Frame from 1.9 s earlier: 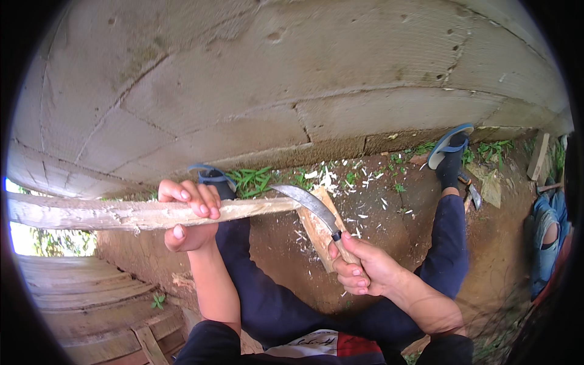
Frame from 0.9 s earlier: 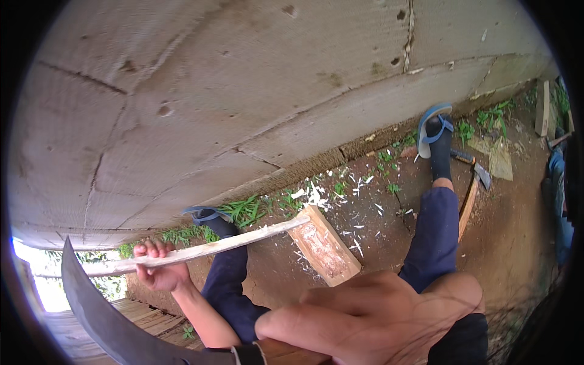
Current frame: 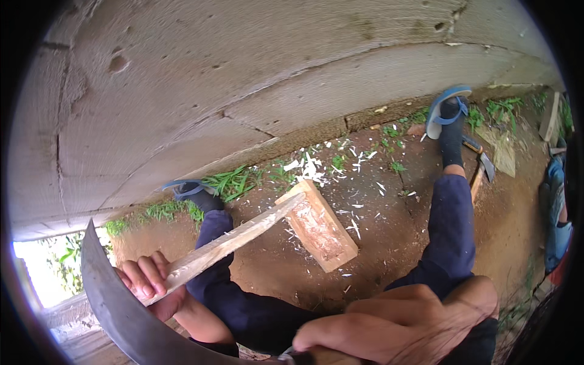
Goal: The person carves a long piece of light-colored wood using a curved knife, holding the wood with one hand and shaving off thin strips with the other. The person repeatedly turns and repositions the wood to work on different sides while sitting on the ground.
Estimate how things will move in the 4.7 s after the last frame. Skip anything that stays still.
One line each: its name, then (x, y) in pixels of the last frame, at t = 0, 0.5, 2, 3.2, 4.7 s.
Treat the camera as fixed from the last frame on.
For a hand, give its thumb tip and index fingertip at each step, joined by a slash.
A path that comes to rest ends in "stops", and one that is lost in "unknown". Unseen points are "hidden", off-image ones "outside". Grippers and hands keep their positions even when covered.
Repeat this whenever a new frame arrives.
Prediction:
long light-colored piece of wood: (182, 272) (188, 283) (146, 309) (152, 302) (151, 312)
curved knife with wooden handle: (155, 342) (241, 263) (267, 235) (280, 231) (282, 223)
left hand: (141, 319)/(125, 286) (144, 339)/(136, 299) (147, 343)/(143, 291) (141, 341)/(138, 293) (156, 349)/(150, 296)
right hand: (301, 338)/(274, 326) (307, 301)/(280, 280) (299, 263)/(290, 238) (300, 258)/(313, 246) (306, 253)/(318, 241)

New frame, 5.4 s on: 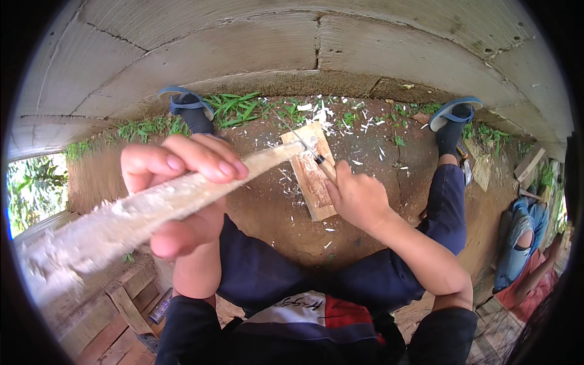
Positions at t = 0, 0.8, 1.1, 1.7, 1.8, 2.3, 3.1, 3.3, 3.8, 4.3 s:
long light-colored piece of wood: (164, 201) (204, 233) (191, 202) (213, 221) (207, 220) (197, 212) (197, 207) (194, 212) (221, 216) (233, 227)
curved knife with wooden handle: (310, 151) (311, 163) (302, 163) (307, 148) (279, 151) (303, 145) (286, 147) (309, 147) (318, 147) (305, 154)
left hand: (164, 284)/(172, 162) (210, 316)/(193, 198) (159, 279)/(185, 162) (180, 303)/(196, 187) (173, 299)/(190, 185) (161, 289)/(182, 176) (161, 288)/(184, 173) (160, 290)/(183, 176) (188, 308)/(208, 182) (206, 324)/(217, 191)
right hand: (333, 186)/(346, 179) (334, 200)/(347, 193) (321, 206)/(335, 199) (318, 190)/(333, 185) (313, 197)/(328, 191) (313, 187)/(323, 177) (315, 184)/(324, 174) (328, 181)/(339, 176) (336, 180)/(349, 176) (329, 191)/(339, 188)

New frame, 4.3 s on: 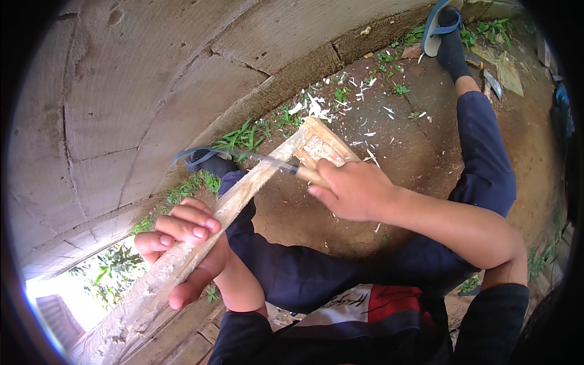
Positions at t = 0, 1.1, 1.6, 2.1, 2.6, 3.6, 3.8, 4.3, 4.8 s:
long light-colored piece of wood: (182, 259) (179, 258) (178, 258) (174, 257) (178, 254) (208, 208) (213, 206) (179, 210) (197, 210)
curved knife with wooden handle: (281, 165) (287, 146) (311, 145) (296, 149) (299, 143) (282, 132) (290, 135) hidden hidden
left hand: (179, 319)/(162, 242) (172, 319)/(163, 241) (173, 318)/(161, 242) (162, 310)/(159, 243) (164, 310)/(157, 241) (152, 252)/(156, 207) (158, 250)/(160, 205) (127, 231)/(136, 199) (140, 239)/(149, 209)
right hand: (318, 188)/(334, 178) (325, 170)/(338, 156) (327, 169)/(344, 164) (314, 180)/(333, 175) (331, 166)/(350, 159) (337, 164)/(335, 154) (344, 168)/(342, 159) (352, 167)/(351, 157) (341, 174)/(344, 164)

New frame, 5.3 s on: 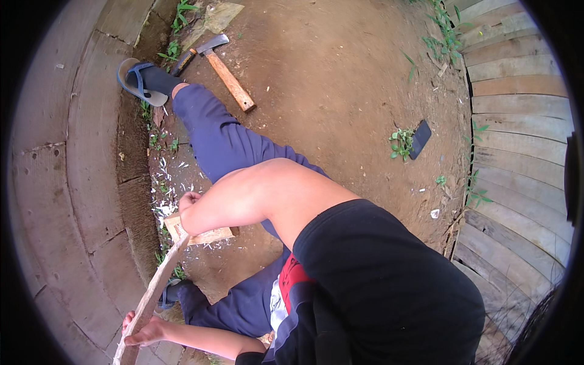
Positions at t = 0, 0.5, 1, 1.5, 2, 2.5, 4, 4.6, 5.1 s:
long light-colored piece of wood: (141, 315) (139, 323) (96, 301) (91, 299) (118, 323) (96, 314) (77, 295) (74, 287) (74, 286)
curved knife with wooden handle: hidden hidden (150, 205) (176, 241) (185, 223) (46, 247) (104, 275) (92, 259) (92, 260)
left hand: (127, 342)/(124, 327) (137, 329)/(130, 310) (99, 297)/(103, 284) (90, 293)/(93, 285) (112, 346)/(105, 328) (90, 317)/(86, 300) (99, 298)/(96, 303) (100, 291)/(95, 289) (101, 289)/(95, 288)
right hand: (209, 218)/(208, 211) (231, 233)/(227, 229) (171, 210)/(172, 200) (188, 257)/(193, 260) (199, 241)/(201, 240) (71, 256)/(70, 239) (118, 275)/(104, 269) (109, 265)/(97, 256) (111, 270)/(99, 261)

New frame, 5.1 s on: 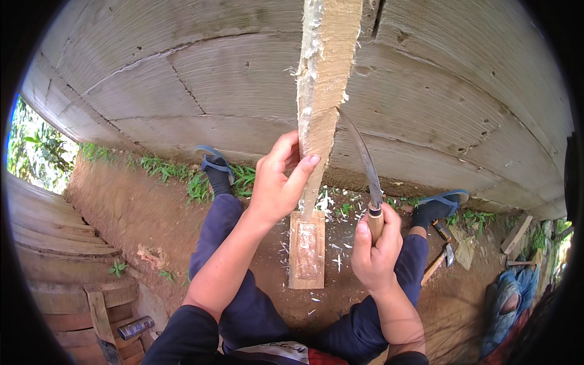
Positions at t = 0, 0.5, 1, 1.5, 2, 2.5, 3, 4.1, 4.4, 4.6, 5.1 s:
long light-colored piece of wood: (322, 87) (330, 89) (328, 92) (327, 94) (325, 93) (326, 93) (325, 95) (320, 98) (323, 111) (318, 110) (308, 128)
curved knife with wooden handle: (374, 187) (379, 189) (375, 192) (370, 196) (371, 188) (370, 188) (372, 186) (340, 227) (331, 254) (341, 267) (327, 240)
left hand: (316, 159)/(309, 134) (317, 158)/(311, 134) (315, 158)/(309, 134) (316, 157)/(309, 134) (318, 155)/(310, 131) (318, 156)/(311, 135) (320, 157)/(311, 137) (280, 142)/(299, 127) (320, 152)/(306, 129) (331, 161)/(316, 140) (323, 151)/(313, 146)
right hand: (360, 224)/(374, 206) (361, 226)/(375, 207) (358, 228)/(371, 210) (355, 228)/(368, 208) (353, 224)/(368, 205) (352, 226)/(367, 204) (352, 222)/(370, 200) (337, 242)/(347, 230) (332, 271)/(340, 262) (339, 273)/(352, 263) (321, 258)/(327, 248)

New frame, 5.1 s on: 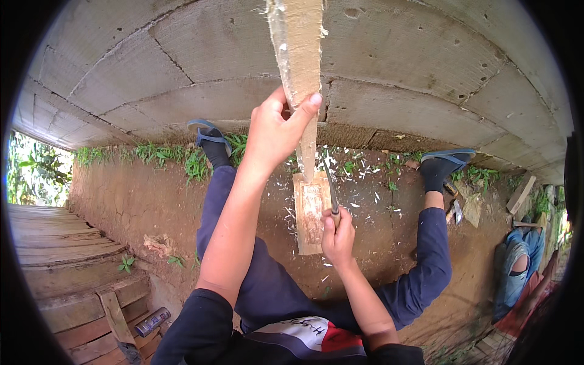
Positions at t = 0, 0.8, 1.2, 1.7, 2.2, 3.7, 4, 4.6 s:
long light-colored piece of wood: (301, 78) (310, 82) (305, 82) (273, 89) (239, 124) (273, 200) (286, 216) (289, 259)
curved knife with wooden handle: (333, 199) (334, 178) (330, 189) (346, 208) (331, 208) (302, 204) (301, 202) (290, 220)
left hand: (320, 98)/(308, 98) (325, 99)/(314, 104) (324, 102)/(314, 105) (292, 94)/(292, 91) (302, 137)/(289, 121) (306, 200)/(292, 172) (325, 216)/(305, 186) (291, 284)/(277, 259)
right hand: (329, 218)/(335, 207) (326, 197)/(333, 185) (328, 201)/(333, 195) (341, 225)/(339, 217) (322, 231)/(332, 218) (304, 229)/(312, 221) (306, 227)/(314, 218) (299, 243)/(303, 237)

